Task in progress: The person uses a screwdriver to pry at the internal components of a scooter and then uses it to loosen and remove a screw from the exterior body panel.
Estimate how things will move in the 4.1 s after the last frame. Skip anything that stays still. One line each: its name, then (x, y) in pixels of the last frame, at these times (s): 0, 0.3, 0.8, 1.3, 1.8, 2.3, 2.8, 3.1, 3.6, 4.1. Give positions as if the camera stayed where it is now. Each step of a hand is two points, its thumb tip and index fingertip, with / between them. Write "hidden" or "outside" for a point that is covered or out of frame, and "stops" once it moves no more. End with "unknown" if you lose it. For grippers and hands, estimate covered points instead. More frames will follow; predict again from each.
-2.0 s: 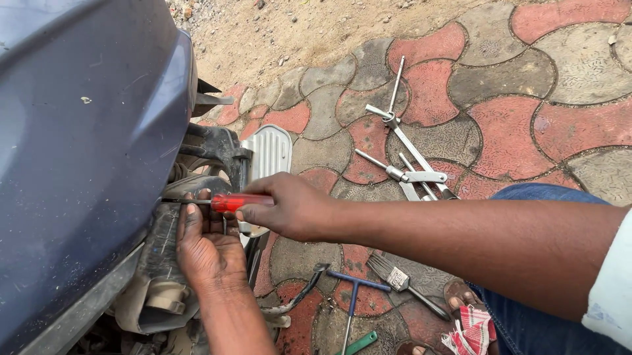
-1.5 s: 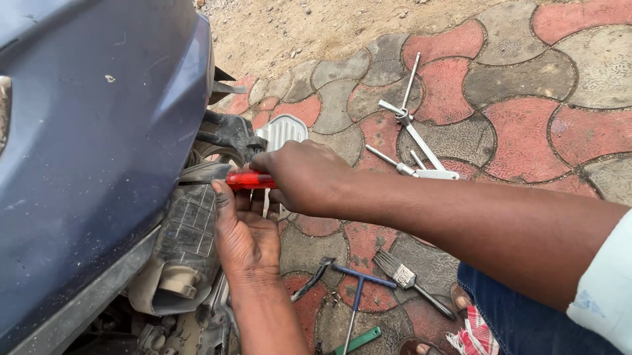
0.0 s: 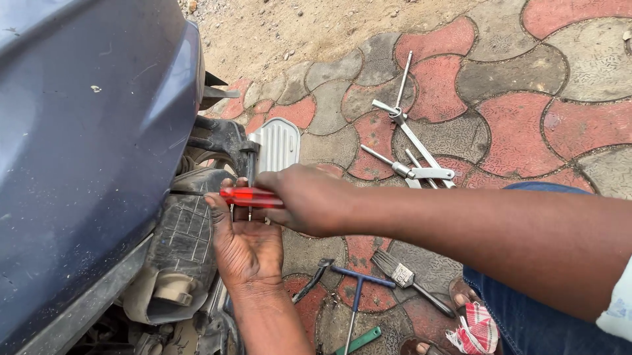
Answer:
right hand: (252, 206)/(260, 205) (255, 199)/(266, 204) (260, 209)/(255, 188) (264, 203)/(258, 178) (265, 207)/(263, 183) (254, 207)/(240, 175) (246, 209)/(242, 174) (253, 207)/(249, 186) (250, 199)/(253, 173) (261, 191)/(261, 172)

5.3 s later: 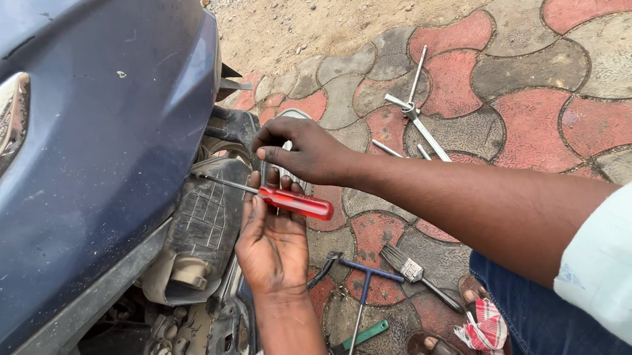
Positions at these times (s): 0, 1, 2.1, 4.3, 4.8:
red-handled screwdriver: (271, 196) outside outside hidden (374, 251)
left hand: (253, 203)/(256, 176) outside outside unknown
right hand: (258, 155)/(261, 148) (336, 293)/(343, 296) (333, 289)/(335, 291) unknown

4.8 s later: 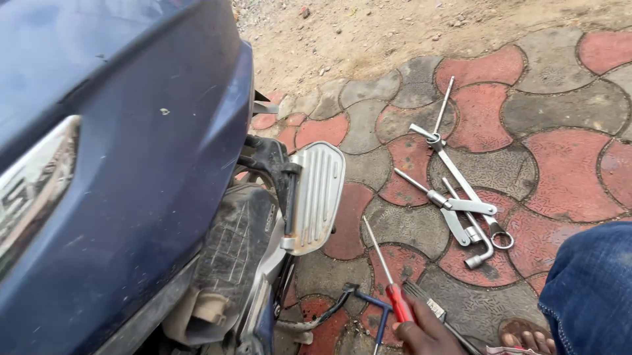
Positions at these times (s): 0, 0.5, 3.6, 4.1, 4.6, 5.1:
red-handled screwdriver: (395, 294) (372, 201) (334, 203) (322, 191) (325, 194) (330, 189)
right hand: (394, 320)/(396, 298) (385, 209)/(380, 204) (361, 194)/(350, 202) (339, 184)/(338, 184) (331, 185)/(331, 197) (336, 193)/(341, 180)

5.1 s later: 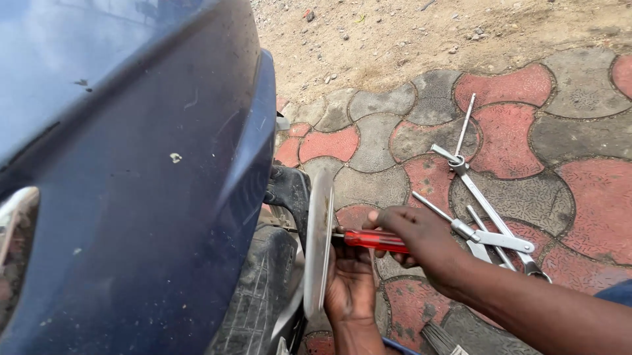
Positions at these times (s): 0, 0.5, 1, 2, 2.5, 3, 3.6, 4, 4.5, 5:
red-handled screwdriver: (354, 238) (348, 243) (344, 239) (347, 239) (347, 225) (346, 224) (347, 234) (349, 229) (350, 238) (354, 234)
left hand: (325, 248)/(328, 233) (299, 240)/(302, 231) (287, 241)/(287, 231) (283, 237)/(284, 222) (279, 234)/(280, 219) (278, 225)/(281, 212) (280, 225)/(281, 221) (280, 226)/(281, 216) (279, 229)/(276, 213) (280, 229)/(276, 213)
right hand: (366, 251)/(371, 230) (369, 259)/(364, 241) (382, 238)/(379, 255) (373, 254)/(356, 227) (378, 237)/(362, 226) (386, 245)/(361, 218) (383, 238)/(370, 215) (383, 256)/(369, 224) (384, 242)/(371, 217) (396, 243)/(380, 222)

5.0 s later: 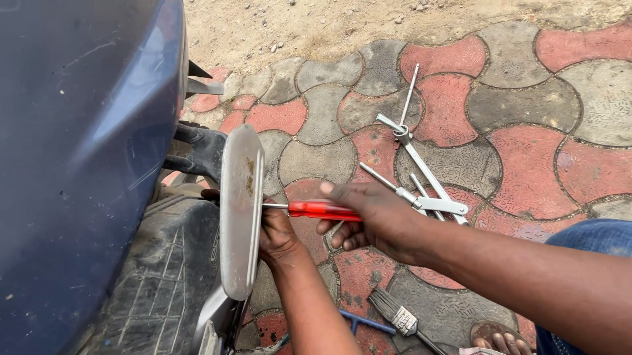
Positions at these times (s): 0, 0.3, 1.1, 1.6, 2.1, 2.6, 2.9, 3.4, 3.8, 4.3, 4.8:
red-handled screwdriver: (295, 208) (301, 206) (299, 212) (294, 219) (298, 215) (296, 222) (285, 219) (312, 214) (364, 187) (369, 223) (304, 323)
left hand: (224, 208)/(219, 191) (225, 207)/(219, 190) (223, 204)/(217, 189) (225, 205)/(224, 190) (224, 204)/(216, 187) (221, 207)/(215, 190) (223, 206)/(215, 189) (224, 203)/(228, 189) (290, 244)/(299, 224) (317, 349)/(311, 350) (263, 335)/(251, 306)
right hand: (327, 212)/(315, 193) (325, 202)/(317, 203) (314, 212)/(317, 218) (300, 219)/(310, 216) (295, 223)/(308, 214) (293, 220)/(311, 217) (295, 227)/(312, 217) (317, 226)/(327, 213) (380, 191)/(380, 180) (381, 228)/(381, 213) (330, 347)/(331, 326)

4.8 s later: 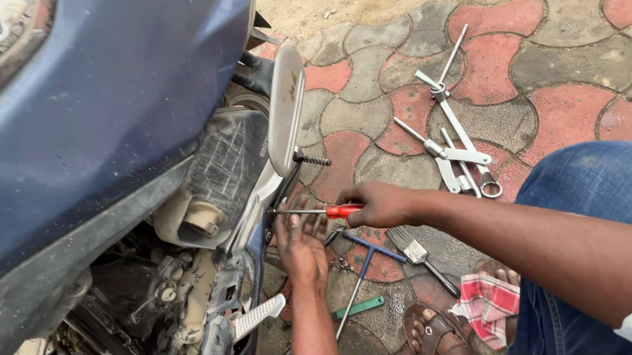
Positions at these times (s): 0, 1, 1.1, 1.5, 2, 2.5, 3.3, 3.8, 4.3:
red-handled screwdriver: (332, 211) (326, 175) (330, 174) (333, 170) (326, 172) (318, 182) (318, 178) (313, 184) (304, 187)
left hand: (301, 215)/(293, 200) (278, 168)/(270, 166) (279, 172)/(270, 169) (283, 167)/(275, 164) (279, 167)/(271, 164) (273, 175)/(271, 176) (280, 174)/(275, 169) (268, 184)/(282, 180) (274, 189)/(272, 180)
right hand: (350, 226)/(352, 218) (365, 171)/(355, 168) (368, 170)/(359, 168) (375, 162)/(365, 164) (367, 169)/(361, 163) (358, 188)/(348, 171) (343, 183)/(334, 164) (317, 190)/(315, 205) (312, 198)/(314, 193)

